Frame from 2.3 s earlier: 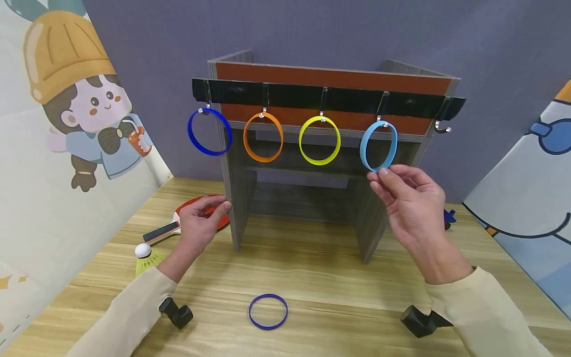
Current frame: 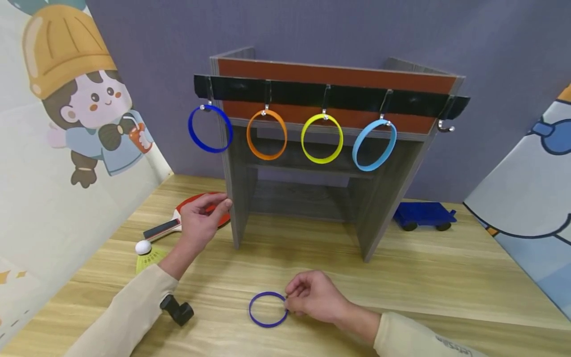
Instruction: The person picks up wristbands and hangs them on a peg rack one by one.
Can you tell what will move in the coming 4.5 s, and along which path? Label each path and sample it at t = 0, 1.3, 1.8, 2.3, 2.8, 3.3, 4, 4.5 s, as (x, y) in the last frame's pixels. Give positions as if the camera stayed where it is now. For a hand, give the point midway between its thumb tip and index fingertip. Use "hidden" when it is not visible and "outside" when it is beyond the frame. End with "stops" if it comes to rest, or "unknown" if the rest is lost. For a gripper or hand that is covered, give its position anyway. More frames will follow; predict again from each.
dark blue wristband: (269, 309) (270, 310) (274, 314) (289, 298) (310, 274) (337, 245) (419, 180) (454, 141)
right hand: (288, 305) (285, 307) (291, 309) (306, 292) (330, 272) (359, 250) (434, 193) (464, 163)

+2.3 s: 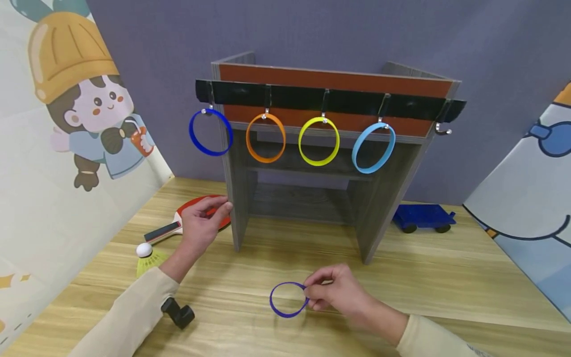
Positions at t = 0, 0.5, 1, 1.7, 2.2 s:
dark blue wristband: (289, 299) (309, 276) (336, 247) (417, 182) (451, 144)
right hand: (306, 294) (329, 273) (358, 251) (432, 195) (461, 165)

